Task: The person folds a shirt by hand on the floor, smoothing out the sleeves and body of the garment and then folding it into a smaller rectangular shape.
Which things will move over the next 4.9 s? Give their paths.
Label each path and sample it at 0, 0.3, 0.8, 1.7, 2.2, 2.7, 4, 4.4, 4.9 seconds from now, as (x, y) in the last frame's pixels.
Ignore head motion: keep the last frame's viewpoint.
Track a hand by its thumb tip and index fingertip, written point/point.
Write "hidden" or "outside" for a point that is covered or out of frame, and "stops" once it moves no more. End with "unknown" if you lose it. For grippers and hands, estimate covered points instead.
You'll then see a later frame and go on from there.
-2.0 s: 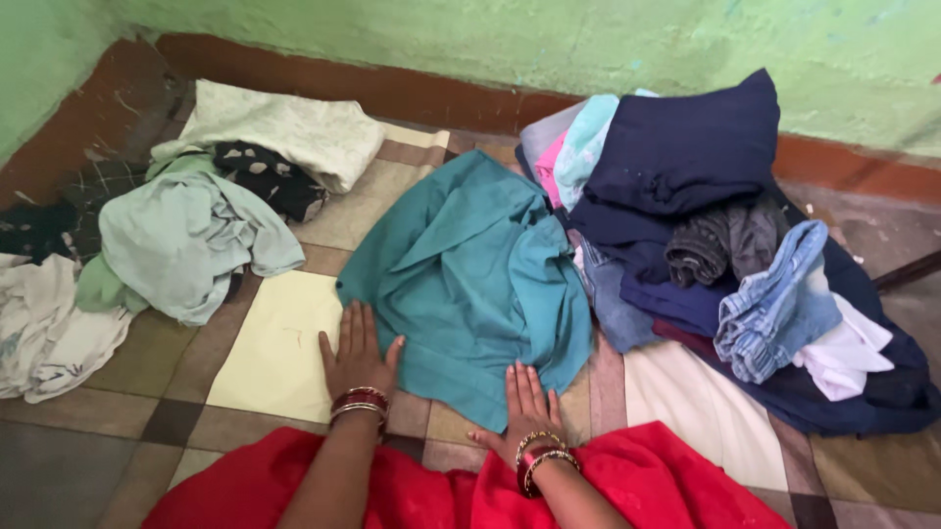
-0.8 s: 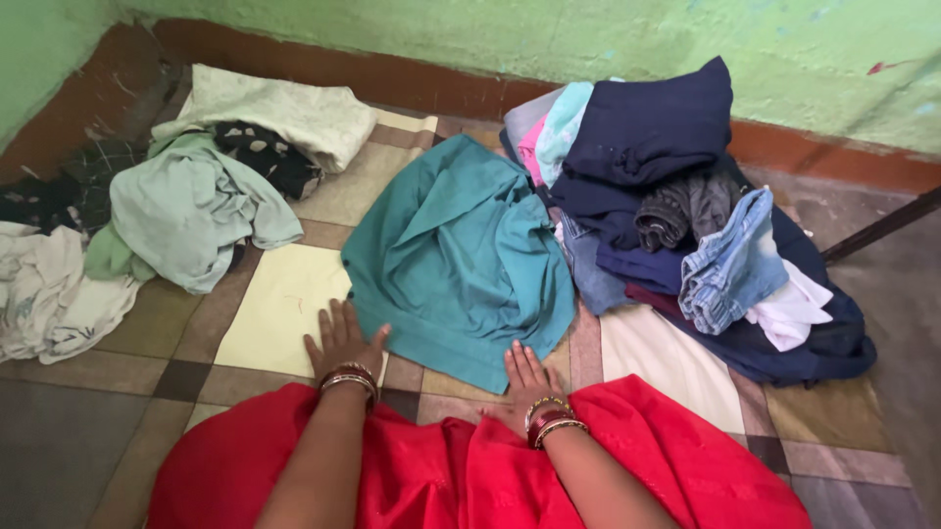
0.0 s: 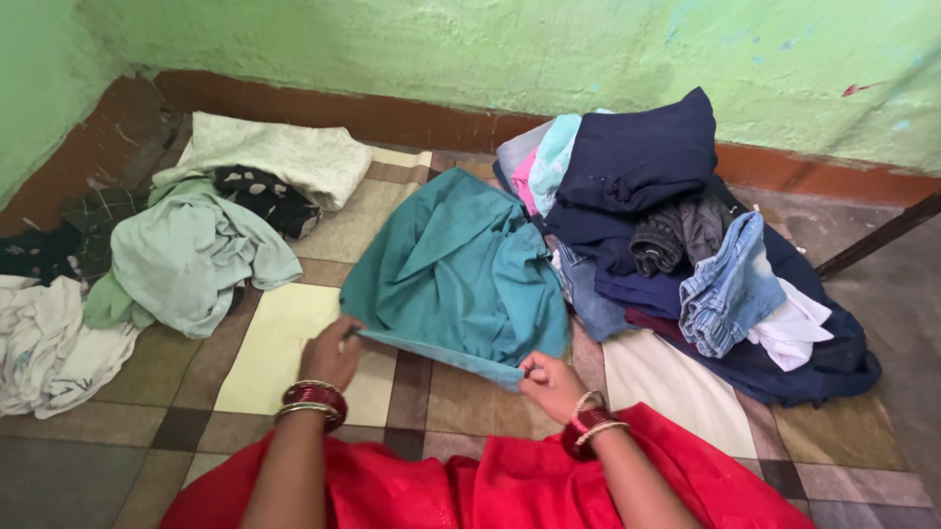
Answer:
teal button-up shirt: (456, 276) (418, 317) (413, 329) (405, 341) (436, 321) (448, 323) (438, 310) stops
left hand: (354, 339)/(358, 329) (281, 257)/(278, 238) (464, 382)/(463, 336) (348, 320)/(334, 297) (329, 286)/(331, 269) (365, 300)/(360, 283) (459, 349)/(458, 332) (463, 350)/(470, 340) (472, 348)/(474, 339)
right hand: (518, 385)/(521, 377) (492, 398)/(489, 390) (472, 466)/(447, 430) (447, 442)/(471, 412) (552, 348)/(556, 320) (554, 348)/(552, 332) (491, 372)/(482, 343) (492, 363)/(494, 353) (486, 369)/(489, 355)

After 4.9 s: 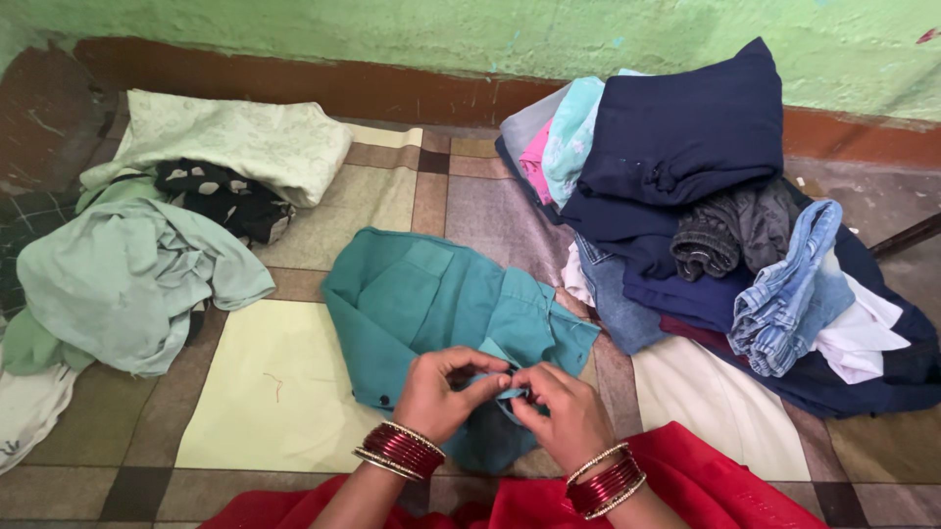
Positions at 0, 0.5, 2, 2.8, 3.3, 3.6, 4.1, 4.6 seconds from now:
left hand: (501, 382)/(500, 367) (499, 380)/(500, 373) (513, 393)/(498, 369) (499, 388)/(498, 373) (497, 385)/(503, 378) stops
right hand: (517, 402)/(519, 385) (518, 403)/(518, 386) (512, 395)/(513, 375) (522, 388)/(521, 376) (520, 385)/(518, 375) (517, 386)/(524, 369) (518, 385)/(531, 370) (508, 391)/(504, 367)

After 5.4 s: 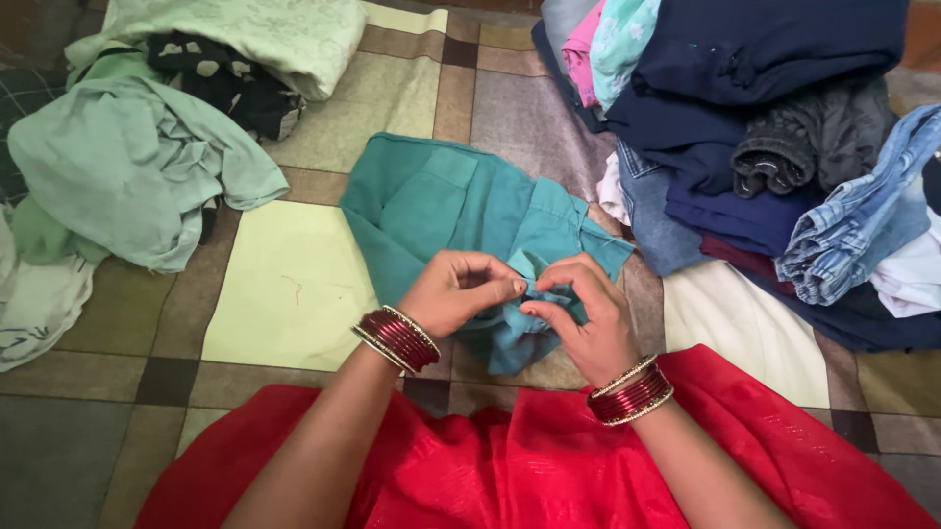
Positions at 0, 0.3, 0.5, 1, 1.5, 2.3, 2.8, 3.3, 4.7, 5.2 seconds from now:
left hand: (513, 287)/(520, 287) (509, 286)/(508, 262) (510, 286)/(504, 251) (494, 274)/(498, 252) (487, 305)/(478, 281) (519, 303)/(515, 287) (523, 307)/(522, 295) (521, 308)/(520, 297) (520, 298)/(525, 270) (513, 313)/(535, 262)
right hand: (526, 306)/(544, 286) (525, 309)/(533, 291) (526, 306)/(533, 291) (524, 314)/(538, 297) (537, 313)/(553, 300) (539, 304)/(549, 290) (543, 302)/(548, 290) (543, 303)/(546, 291) (533, 309)/(538, 295) (529, 313)/(526, 299)

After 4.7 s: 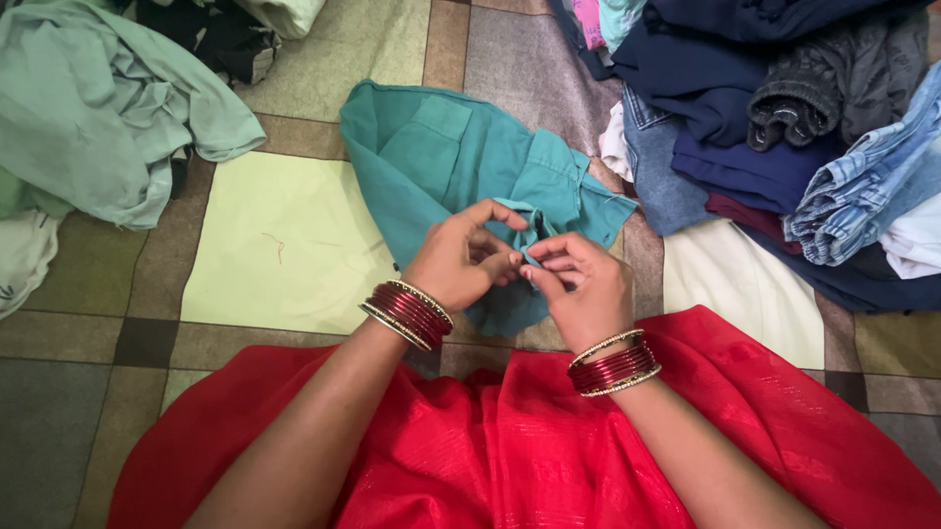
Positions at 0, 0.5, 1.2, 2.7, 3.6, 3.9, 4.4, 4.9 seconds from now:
teal button-up shirt: (470, 184) (472, 174) (472, 182) (463, 197) (465, 213) (471, 210) (486, 187) (473, 269)
left hand: (513, 258)/(519, 228) (504, 273)/(530, 219) (507, 269)/(504, 254) (446, 258)/(426, 245) (436, 267)/(427, 251) (420, 196)/(410, 176) (377, 142)/(383, 118) (495, 265)/(493, 249)
right hand: (526, 270)/(532, 255) (521, 273)/(519, 259) (529, 264)/(526, 253) (550, 254)/(545, 241) (541, 272)/(536, 253) (580, 264)/(574, 234) (619, 224)/(619, 207) (548, 263)/(543, 262)

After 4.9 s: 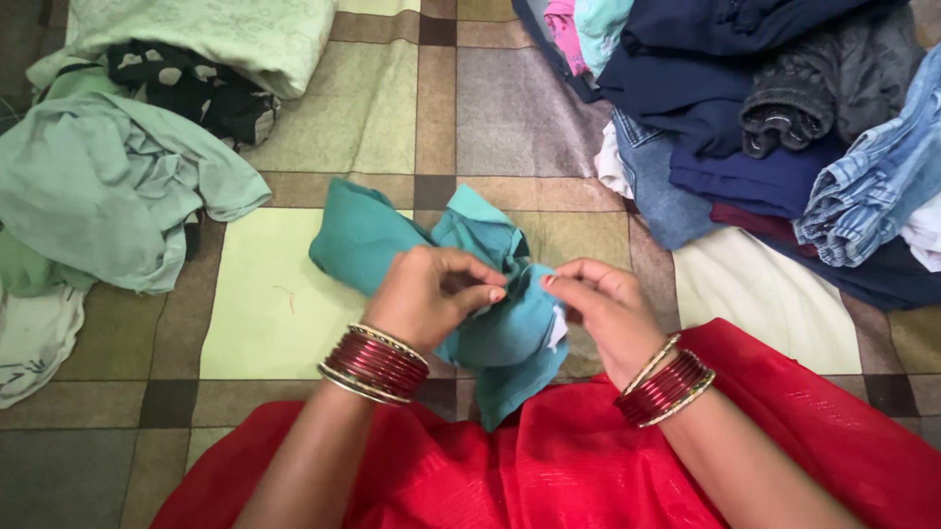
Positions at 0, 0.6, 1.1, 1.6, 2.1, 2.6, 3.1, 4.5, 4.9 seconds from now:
teal button-up shirt: (478, 301) (470, 303) (472, 304) (467, 303) (474, 299) (479, 306) (467, 292) (463, 266) (454, 262)
left hand: (498, 296)/(494, 281) (516, 282)/(518, 268) (512, 280)/(513, 269) (518, 304)/(530, 250) (522, 286)/(521, 273) (527, 289)/(523, 277) (447, 234)/(432, 205) (514, 286)/(508, 279) (520, 286)/(518, 287)
right hand: (552, 287)/(547, 286) (546, 284)/(541, 271) (539, 293)/(534, 270) (545, 300)/(534, 279) (544, 284)/(544, 271) (551, 279)/(550, 268) (550, 300)/(551, 275) (540, 291)/(541, 262) (544, 290)/(551, 260)

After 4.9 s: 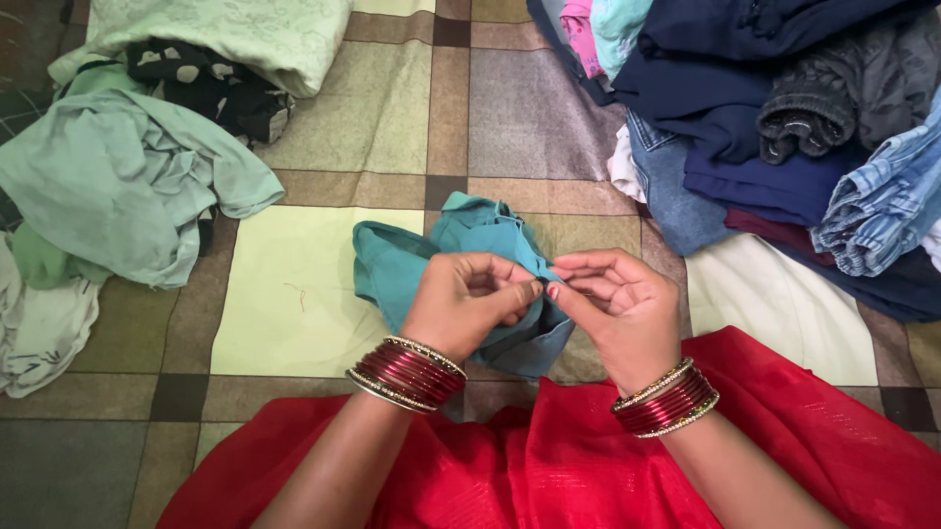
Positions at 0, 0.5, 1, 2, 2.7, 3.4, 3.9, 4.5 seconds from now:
teal button-up shirt: (468, 262) (474, 259) (472, 265) (484, 274) (478, 277) (479, 279) (492, 282) (486, 278)
left hand: (533, 288)/(531, 288) (530, 282)/(537, 285) (537, 284)/(559, 251) (534, 283)/(548, 268) (531, 296)/(533, 281) (533, 303)/(530, 283) (497, 245)/(494, 233) (472, 290)/(450, 279)
right hand: (557, 293)/(565, 263) (556, 296)/(566, 260) (561, 293)/(571, 266) (555, 287)/(563, 277) (551, 301)/(557, 287) (554, 293)/(557, 286) (571, 289)/(563, 260) (555, 293)/(555, 281)

